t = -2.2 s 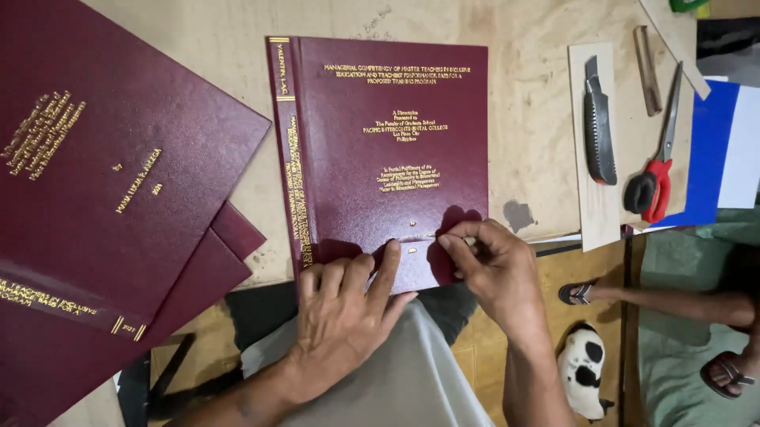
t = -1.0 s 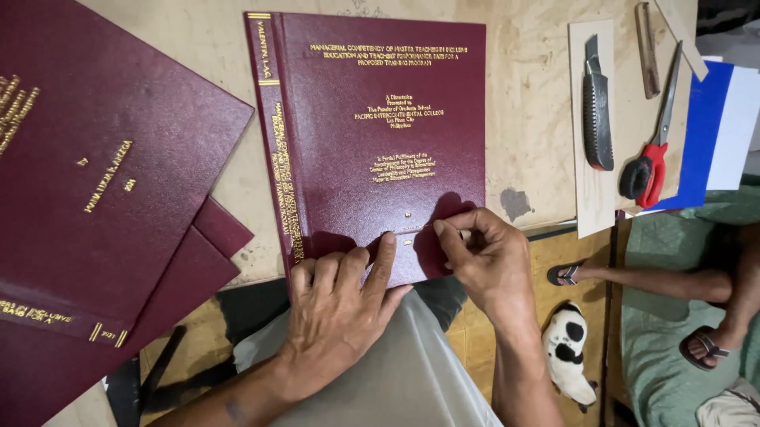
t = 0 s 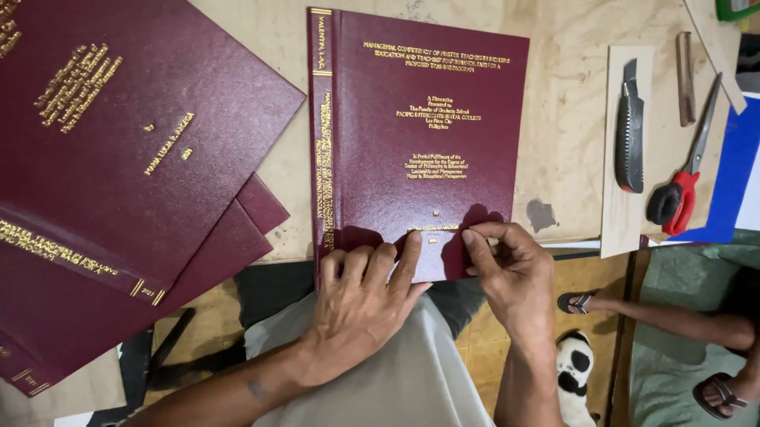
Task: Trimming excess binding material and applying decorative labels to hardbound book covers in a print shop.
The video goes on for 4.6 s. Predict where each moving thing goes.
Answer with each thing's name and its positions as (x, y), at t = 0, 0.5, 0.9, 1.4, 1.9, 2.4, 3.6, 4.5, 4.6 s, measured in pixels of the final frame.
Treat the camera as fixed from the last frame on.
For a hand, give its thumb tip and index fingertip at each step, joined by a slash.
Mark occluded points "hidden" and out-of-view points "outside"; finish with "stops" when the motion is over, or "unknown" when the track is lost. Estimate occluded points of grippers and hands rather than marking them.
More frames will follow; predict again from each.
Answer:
thin gold-lettered label strip: (438, 228) (440, 228) (440, 229) (440, 228) (440, 229) (438, 227) (440, 229) (466, 241) (470, 244)
left hand: (430, 283)/(417, 234) (430, 283)/(417, 232) (432, 284)/(417, 234) (432, 284)/(419, 232) (431, 283)/(417, 233) (430, 283)/(417, 233) (434, 281)/(417, 232) (458, 246)/(457, 241) (460, 251)/(465, 245)

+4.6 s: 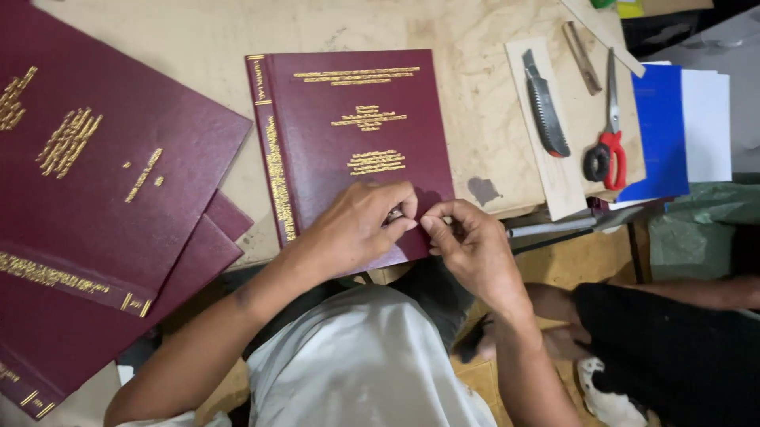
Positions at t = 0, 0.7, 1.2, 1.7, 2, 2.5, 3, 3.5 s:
red and black scissors: (610, 135) (610, 135) (618, 159) (579, 259) (486, 322) (476, 315) stops
thin gold-lettered label strip: (417, 222) hidden hidden hidden (421, 233) (418, 229) (417, 231) (408, 236)
left hand: (408, 228)/(409, 221) (421, 243)/(442, 231) (416, 240)/(436, 226) (410, 239)/(435, 234) (413, 238)/(436, 226) (414, 233)/(434, 224) (408, 238)/(433, 226) (400, 242)/(432, 234)
right hand: (426, 219)/(424, 219) (476, 189)/(470, 173) (612, 187)/(622, 181) (563, 284)/(561, 286) (513, 369)/(498, 354) (502, 362)/(490, 346) (511, 362)/(500, 347) (512, 362)/(498, 347)

